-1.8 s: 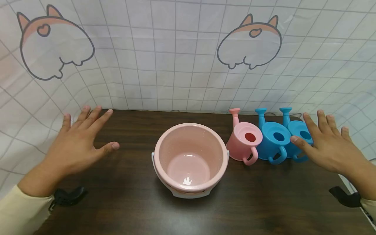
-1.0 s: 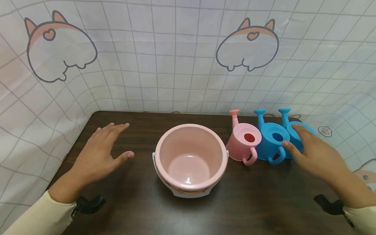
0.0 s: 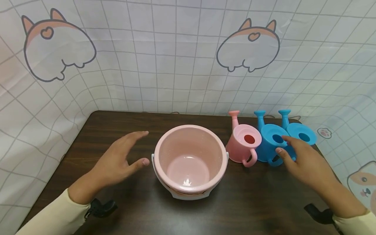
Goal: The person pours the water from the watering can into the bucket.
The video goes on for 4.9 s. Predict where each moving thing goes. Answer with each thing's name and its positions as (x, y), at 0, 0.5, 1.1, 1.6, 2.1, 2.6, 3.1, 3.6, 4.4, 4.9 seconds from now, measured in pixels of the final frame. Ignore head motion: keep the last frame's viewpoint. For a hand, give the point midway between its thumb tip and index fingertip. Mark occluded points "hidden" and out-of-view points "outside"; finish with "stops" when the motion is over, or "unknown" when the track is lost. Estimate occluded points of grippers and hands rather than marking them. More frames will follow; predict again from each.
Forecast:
pink watering can: (243, 144) (243, 144) (243, 144) (243, 144) (243, 144) (243, 144) (243, 144) (244, 143) (245, 142) (249, 137)
left hand: (151, 146) (158, 150) (163, 152) stops
right hand: (274, 142) (268, 144) (262, 148) (257, 150) (252, 152) (248, 157) (247, 157) (250, 156) (254, 154) (260, 149)

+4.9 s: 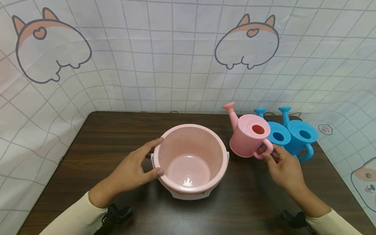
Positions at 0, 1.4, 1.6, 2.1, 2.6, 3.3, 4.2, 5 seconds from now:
pink watering can: (249, 136) (257, 137) (258, 138) (257, 143) (256, 145) (253, 147) (250, 148) (246, 148)
right hand: (260, 148) (274, 150) (276, 150) (278, 150) (279, 150) (278, 151) (277, 152) (273, 151)

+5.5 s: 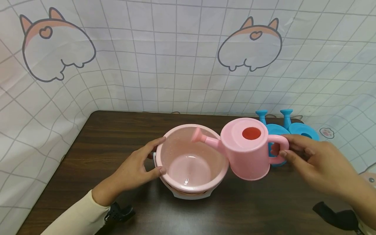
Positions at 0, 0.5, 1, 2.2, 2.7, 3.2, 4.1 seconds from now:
pink watering can: (246, 148) (245, 146) (244, 145) (242, 144) stops
right hand: (274, 150) (272, 148) (271, 146) (266, 136) (265, 133) stops

